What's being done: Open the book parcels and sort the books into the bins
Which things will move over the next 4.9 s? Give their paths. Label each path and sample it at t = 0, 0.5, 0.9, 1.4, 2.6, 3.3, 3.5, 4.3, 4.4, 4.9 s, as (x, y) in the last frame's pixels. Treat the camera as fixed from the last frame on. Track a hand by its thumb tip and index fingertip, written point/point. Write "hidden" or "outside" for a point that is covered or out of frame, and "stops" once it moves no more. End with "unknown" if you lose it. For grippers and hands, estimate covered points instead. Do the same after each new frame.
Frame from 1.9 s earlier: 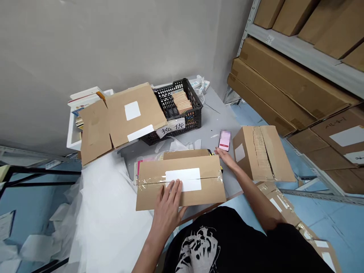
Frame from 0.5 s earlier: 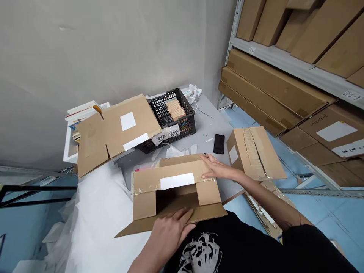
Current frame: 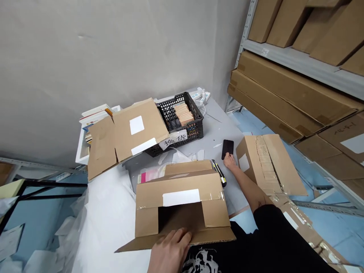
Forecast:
long cardboard box with white strip label: (181, 208) (180, 202) (183, 200) (184, 197) (184, 204) (187, 216) (186, 216) (19, 249) (22, 173) (127, 158)
left hand: (181, 239)/(191, 236) (184, 234)/(193, 228) (189, 213)/(192, 203) (187, 177)/(191, 171) (154, 203)/(113, 192) (147, 214)/(116, 200) (137, 226)/(122, 205) unknown
right hand: (226, 158)/(225, 154) (219, 188)/(217, 167) (217, 185)/(212, 165) (214, 181)/(218, 163) (233, 200)/(226, 178) (235, 198)/(234, 177) (238, 194)/(240, 174) (215, 125)/(234, 63) (181, 102)/(203, 60) (165, 137)/(165, 134)

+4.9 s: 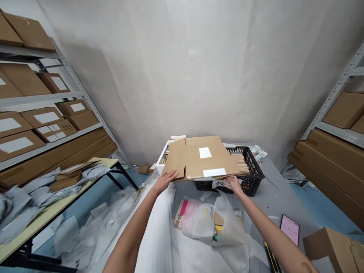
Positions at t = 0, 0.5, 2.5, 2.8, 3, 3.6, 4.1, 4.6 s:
long cardboard box with white strip label: (196, 179) (196, 182) (177, 162) (185, 161) (186, 160) (190, 172) hidden hidden
flattened cardboard box with two white labels: (198, 158) (196, 156) (219, 151) (235, 139) (245, 128) (188, 146) (190, 160) (193, 157)
left hand: (168, 179)/(179, 173) (175, 172)/(173, 165) (166, 174)/(165, 176) (177, 177)/(177, 177) (179, 175)/(179, 175) (189, 179)/(190, 187) (171, 170)/(165, 167) (172, 160)/(167, 158)
right hand: (229, 177)/(228, 174) (228, 166)/(233, 163) (234, 154)/(235, 155) (256, 137)/(260, 137) (273, 125)/(281, 123) (225, 151)/(226, 150) (221, 161)/(223, 157) (221, 166)/(224, 162)

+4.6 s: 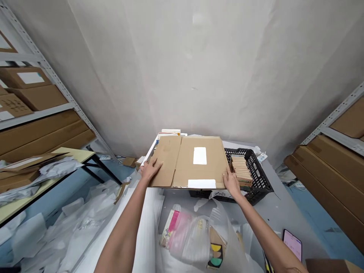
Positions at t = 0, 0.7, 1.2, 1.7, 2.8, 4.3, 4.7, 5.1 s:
small taped cardboard parcel: (336, 267) (336, 267) outside outside outside outside outside outside
yellow and black utility knife: outside outside outside outside outside (207, 248) (191, 247) (189, 246)
left hand: (162, 163)/(155, 159) (181, 170)/(179, 162) outside outside outside outside stops
right hand: (224, 175)/(227, 169) (251, 199)/(247, 186) outside outside outside (223, 260)/(214, 240) (209, 239)/(193, 240) (210, 239)/(189, 242)

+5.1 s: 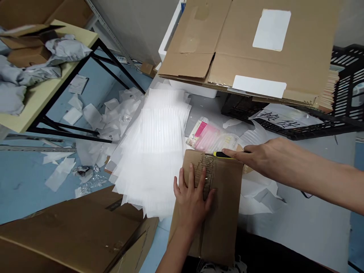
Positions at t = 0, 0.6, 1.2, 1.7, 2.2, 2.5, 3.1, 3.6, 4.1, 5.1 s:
small taped cardboard parcel: (208, 206) (207, 207) (208, 208) (206, 209) (213, 210) (216, 210) (216, 210) (219, 208) (221, 209) (215, 215)
yellow and black utility knife: (225, 154) (230, 156) (239, 160) (233, 165) (227, 169) (221, 171) (223, 195) (227, 235) (233, 264) (276, 260)
left hand: (211, 188)/(204, 169) (211, 188)/(205, 169) (209, 187)/(204, 170) (204, 187)/(200, 168) (202, 186)/(199, 168) (207, 188)/(203, 169) (209, 189)/(204, 170) (212, 189)/(205, 169) (214, 191)/(206, 170) (180, 181)/(170, 172)
right hand: (254, 155)/(224, 150) (272, 160)/(228, 153) (283, 167)/(238, 156) unknown

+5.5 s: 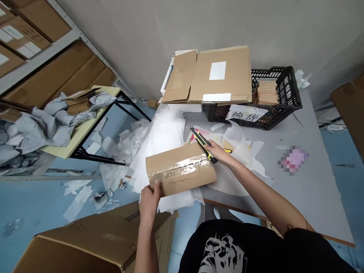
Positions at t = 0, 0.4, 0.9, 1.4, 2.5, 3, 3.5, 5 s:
yellow and black utility knife: (204, 145) (217, 149) (214, 156) (215, 160) (219, 165) (223, 177) (247, 171) (234, 156)
left hand: (156, 180)/(152, 186) (180, 164)/(168, 155) (197, 164)/(193, 147) (198, 164)/(194, 147) (197, 163)/(193, 147) (198, 164)/(196, 151) (204, 177)/(198, 162) (202, 168)/(197, 170)
right hand: (205, 144)/(204, 145) (219, 154)/(217, 150) (220, 172)/(214, 158) (226, 179)/(213, 159) (237, 189)/(219, 165) (238, 199)/(220, 177) (247, 186)/(250, 171) (241, 157)/(232, 153)

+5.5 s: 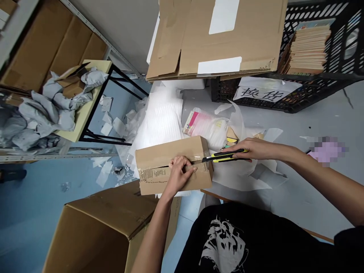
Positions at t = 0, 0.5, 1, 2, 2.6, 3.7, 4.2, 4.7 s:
small taped cardboard parcel: (173, 165) (173, 165) (174, 167) (173, 169) (174, 171) (174, 180) (174, 179) (167, 177)
yellow and black utility knife: (226, 156) (223, 157) (228, 162) (250, 173) stops
left hand: (194, 166)/(188, 169) (195, 166)/(189, 169) (196, 167)/(190, 171) (203, 173)/(197, 168) (208, 191)/(204, 193) (145, 217)/(154, 221) (155, 223)/(159, 214) (148, 183)/(158, 169)
right hand: (232, 155)/(221, 151) (233, 157)/(221, 154) (236, 163)/(224, 159) (207, 155)/(201, 140) (195, 154)/(188, 139) (194, 164)/(184, 145) (184, 172)/(175, 160) (173, 174)/(176, 176)

